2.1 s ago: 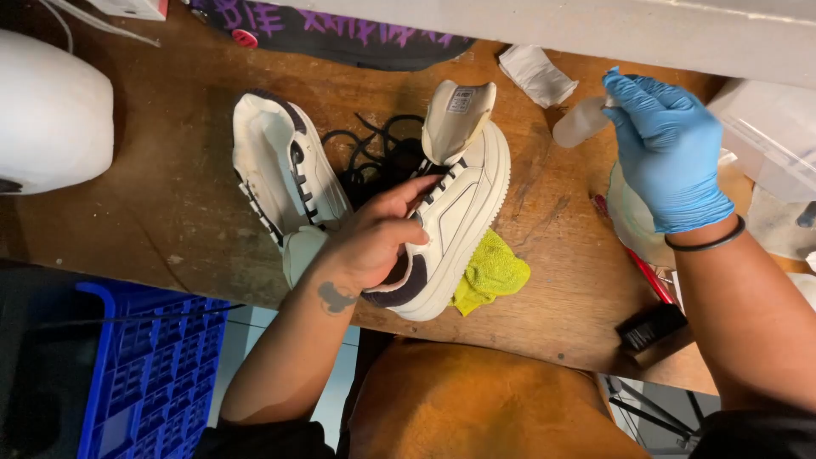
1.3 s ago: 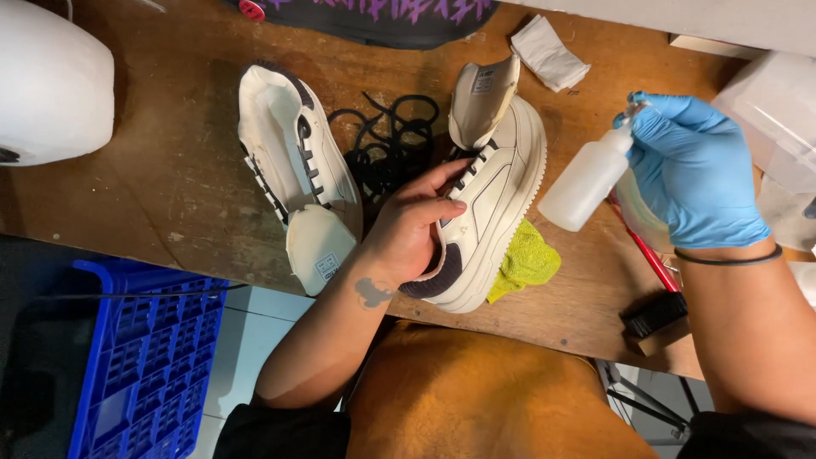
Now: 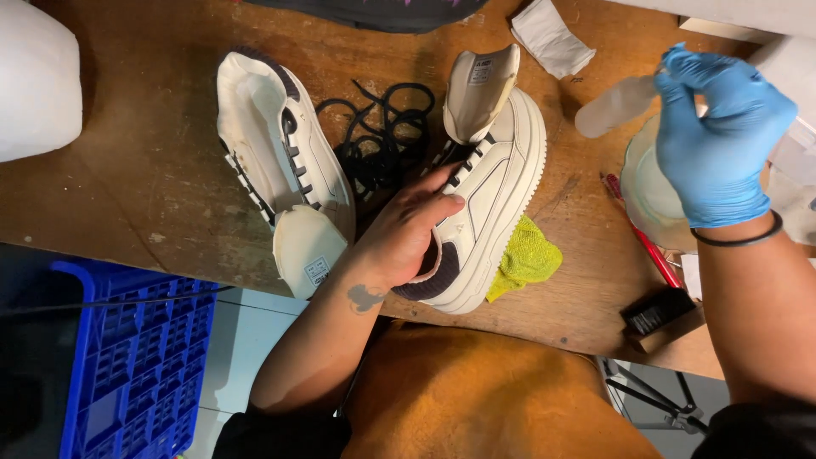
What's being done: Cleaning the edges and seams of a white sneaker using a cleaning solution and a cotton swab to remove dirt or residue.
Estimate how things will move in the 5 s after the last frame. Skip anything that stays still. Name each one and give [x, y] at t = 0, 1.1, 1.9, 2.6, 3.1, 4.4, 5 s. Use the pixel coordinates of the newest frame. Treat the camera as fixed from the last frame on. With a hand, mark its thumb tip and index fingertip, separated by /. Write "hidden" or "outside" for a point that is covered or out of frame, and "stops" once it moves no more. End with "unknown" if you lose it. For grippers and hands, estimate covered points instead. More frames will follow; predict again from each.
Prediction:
white sneaker with black trim: [482, 198] [489, 184] [488, 181] [488, 186] stops
small white cotton wad: hidden [484, 205] [488, 210] [496, 202] [508, 200] hidden hidden
left hand: [461, 199]/[484, 165] [472, 197]/[484, 177] [472, 199]/[486, 177] [473, 198]/[489, 185] [473, 197]/[486, 178] [470, 203]/[483, 185] [471, 200]/[483, 178]
right hand: [667, 70]/[659, 68] [511, 212]/[489, 213] [519, 214]/[491, 219] [508, 192]/[495, 190] [537, 183]/[506, 188] [514, 213]/[491, 214] [520, 191]/[495, 201]

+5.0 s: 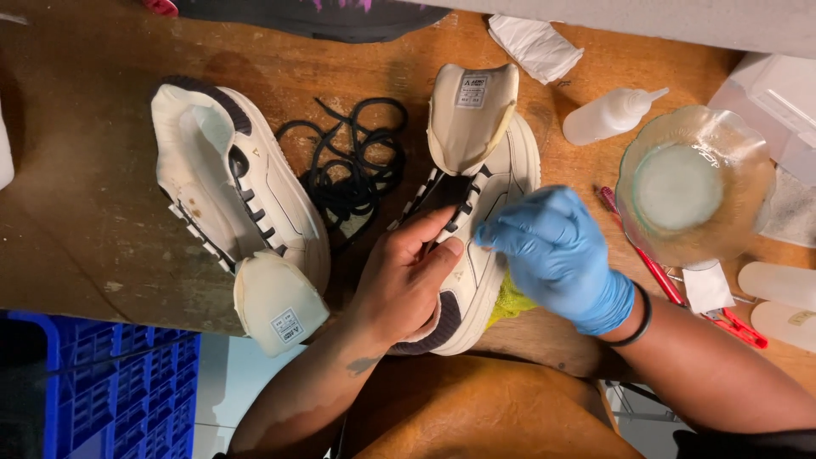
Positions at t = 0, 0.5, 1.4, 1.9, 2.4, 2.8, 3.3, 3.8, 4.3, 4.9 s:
right hand: [506, 230]/[480, 242] [502, 242]/[475, 252] [512, 209]/[492, 225] [504, 245]/[476, 254] [483, 268]/[467, 274] [518, 214]/[501, 230] [490, 250]/[475, 257] [481, 285]/[470, 284] [471, 288]/[467, 291] [489, 257]/[485, 254]

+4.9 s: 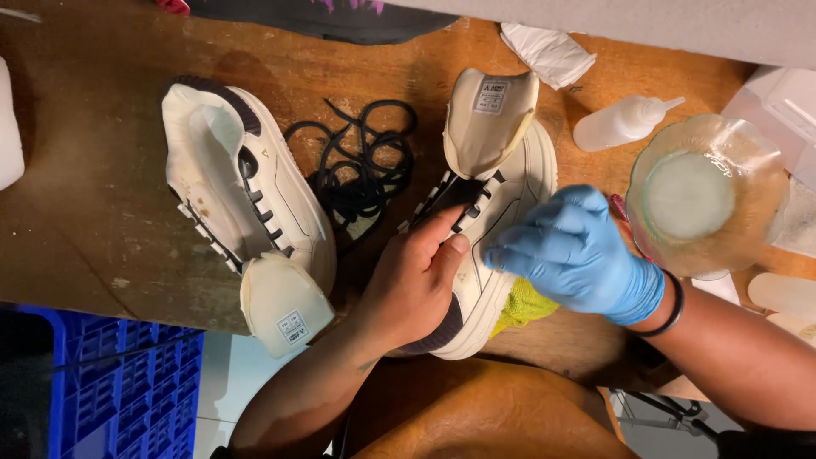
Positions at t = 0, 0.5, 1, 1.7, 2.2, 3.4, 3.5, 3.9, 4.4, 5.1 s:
white sneaker with black trim: [486, 227] [489, 228] [493, 226] [491, 234] [507, 232] [508, 232] [504, 232] [506, 230] [504, 230] [496, 233]
small white cotton wad: hidden hidden hidden [485, 324] [500, 313] [503, 307] [516, 298] [530, 302] [495, 306] [568, 263]
left hand: [461, 237]/[474, 204] [461, 238]/[475, 208] [470, 243]/[486, 215] [465, 249]/[472, 194] [476, 299]/[473, 209] [478, 293]/[486, 234] [478, 295]/[483, 239] [479, 299]/[483, 233] [477, 302]/[482, 229] [466, 295]/[488, 232]
right hand: [497, 262]/[493, 259] [518, 241]/[503, 255] [498, 279]/[486, 282] [499, 320]/[492, 313] [510, 328]/[514, 310] [513, 311]/[516, 307] [524, 304]/[522, 294] [532, 305]/[534, 299] [501, 309]/[511, 308] [575, 260]/[574, 262]

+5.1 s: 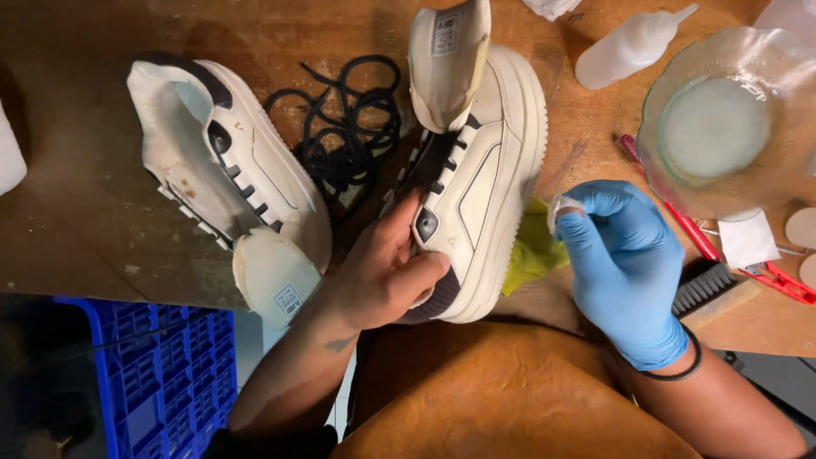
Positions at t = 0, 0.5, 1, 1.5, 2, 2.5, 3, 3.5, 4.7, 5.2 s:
white sneaker with black trim: [474, 185] [480, 183] [480, 183] [476, 199] [477, 206] [484, 198] [483, 206] [476, 218] [464, 220] [462, 220]
small white cotton wad: [561, 212] [485, 285] [491, 263] [482, 311] [488, 242] [468, 314] [487, 248] [561, 197] outside hidden
left hand: [445, 254]/[467, 184] [459, 229]/[467, 181] [461, 226]/[455, 179] [460, 239]/[455, 194] [458, 241]/[461, 201] [457, 238]/[461, 205] [462, 238]/[468, 202] [460, 254]/[469, 211] [470, 234]/[442, 175] [463, 235]/[442, 178]
right hand: [568, 208]/[567, 210] [490, 283]/[497, 303] [493, 264]/[510, 275] [492, 313]/[499, 325] [496, 245]/[497, 252] [472, 313]/[479, 320] [497, 249]/[505, 262] [569, 185]/[563, 201] outside outside

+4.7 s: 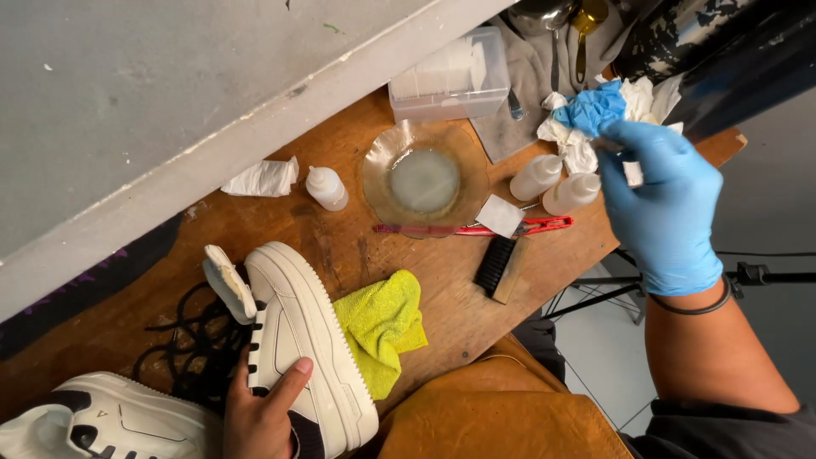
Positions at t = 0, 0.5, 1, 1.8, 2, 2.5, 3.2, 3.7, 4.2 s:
white sneaker with black trim: [303, 351] [302, 352] [287, 328] [299, 347] [304, 359] [302, 352] [305, 356] [304, 353] [308, 346]
translucent squeeze bottle: [535, 177] [535, 177] [521, 181] [522, 169] [462, 232] [390, 251] [338, 217] stops
small white cotton wad: [630, 170] hidden hidden [606, 111] [481, 174] [402, 198] [353, 269] [319, 318] hidden
left hand: [304, 359]/[275, 332] [299, 364]/[276, 334] [311, 349]/[273, 322] [302, 364]/[278, 344] [298, 364]/[274, 326] [302, 361]/[286, 320] [296, 367]/[296, 332] [297, 368]/[302, 326] [297, 354]/[311, 329]
right hand: [608, 144]/[611, 131] [567, 159]/[560, 149] [548, 162]/[542, 151] [604, 119]/[609, 103] [482, 178]/[479, 170] [409, 199]/[407, 181] [344, 242]/[347, 253] [328, 305]/[312, 315] [330, 342]/[320, 363]

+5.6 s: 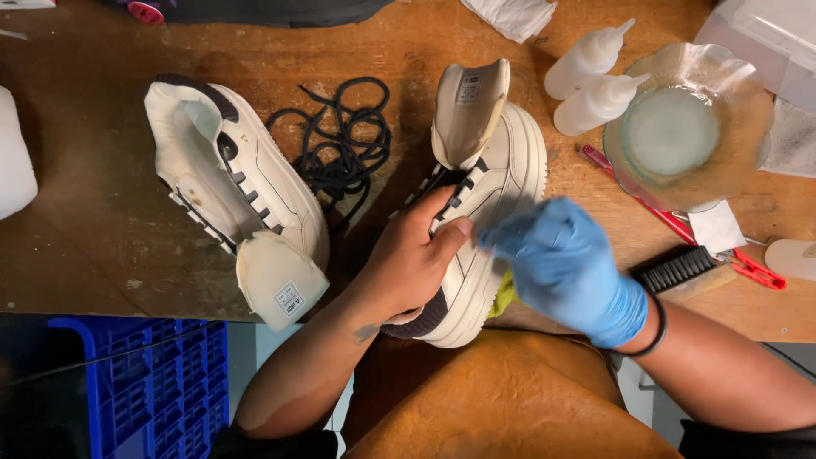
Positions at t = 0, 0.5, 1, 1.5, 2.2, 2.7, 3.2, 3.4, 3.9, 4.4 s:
small white cotton wad: hidden [509, 223] [506, 223] [507, 231] [509, 240] hidden hidden hidden hidden hidden
left hand: [469, 220]/[479, 186] [472, 227]/[476, 195] [472, 248]/[480, 219] [489, 238]/[488, 190] [489, 238]/[486, 194] [488, 239]/[486, 195] [483, 240]/[484, 198] [487, 242]/[489, 199] [490, 239]/[498, 206] [481, 242]/[495, 205]
right hand: [496, 240]/[494, 245] [503, 215]/[504, 220] [509, 216]/[507, 206] [510, 238]/[503, 239] [536, 229]/[508, 224] [525, 233]/[509, 232] [529, 241]/[501, 245] [525, 268]/[489, 270] [506, 282]/[499, 286] [500, 268]/[501, 285]

